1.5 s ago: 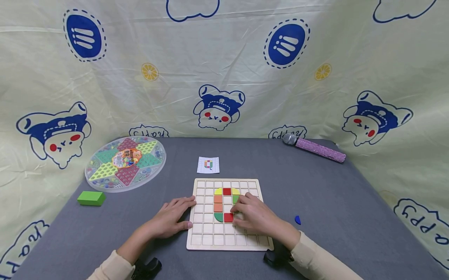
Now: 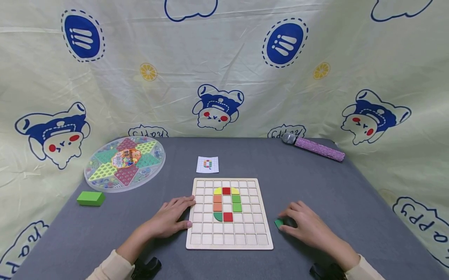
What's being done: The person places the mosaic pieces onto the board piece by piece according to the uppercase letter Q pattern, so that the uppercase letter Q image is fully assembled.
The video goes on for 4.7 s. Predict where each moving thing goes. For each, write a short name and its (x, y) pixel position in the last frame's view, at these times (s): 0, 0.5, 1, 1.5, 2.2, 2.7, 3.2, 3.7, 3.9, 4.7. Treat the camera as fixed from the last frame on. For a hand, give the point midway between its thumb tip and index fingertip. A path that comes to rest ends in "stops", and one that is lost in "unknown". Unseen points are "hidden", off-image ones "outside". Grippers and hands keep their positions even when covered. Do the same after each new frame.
dark green quarter-circle tile: (279, 223) (279, 223) (279, 223) (278, 223) (268, 219) (250, 217) (241, 217) stops
right hand: (286, 222) (285, 223) (283, 221) (282, 222) (272, 218) (256, 216) (247, 216) stops

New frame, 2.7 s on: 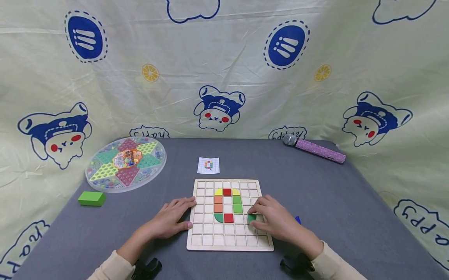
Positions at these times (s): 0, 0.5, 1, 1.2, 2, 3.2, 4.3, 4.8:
dark green quarter-circle tile: (251, 219) (242, 219) stops
right hand: (257, 218) (247, 217) (244, 216) (244, 216) (245, 217) (288, 216) (303, 220) (304, 220)

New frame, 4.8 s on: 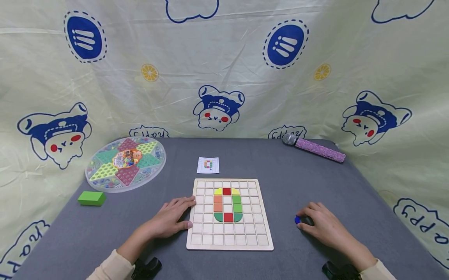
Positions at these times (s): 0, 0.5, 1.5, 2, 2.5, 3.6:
small blue mosaic tile: (297, 220) (297, 220) (263, 221) (245, 225) (239, 227) (238, 228)
right hand: (304, 220) (303, 220) (270, 220) (253, 223) (246, 224) (245, 226)

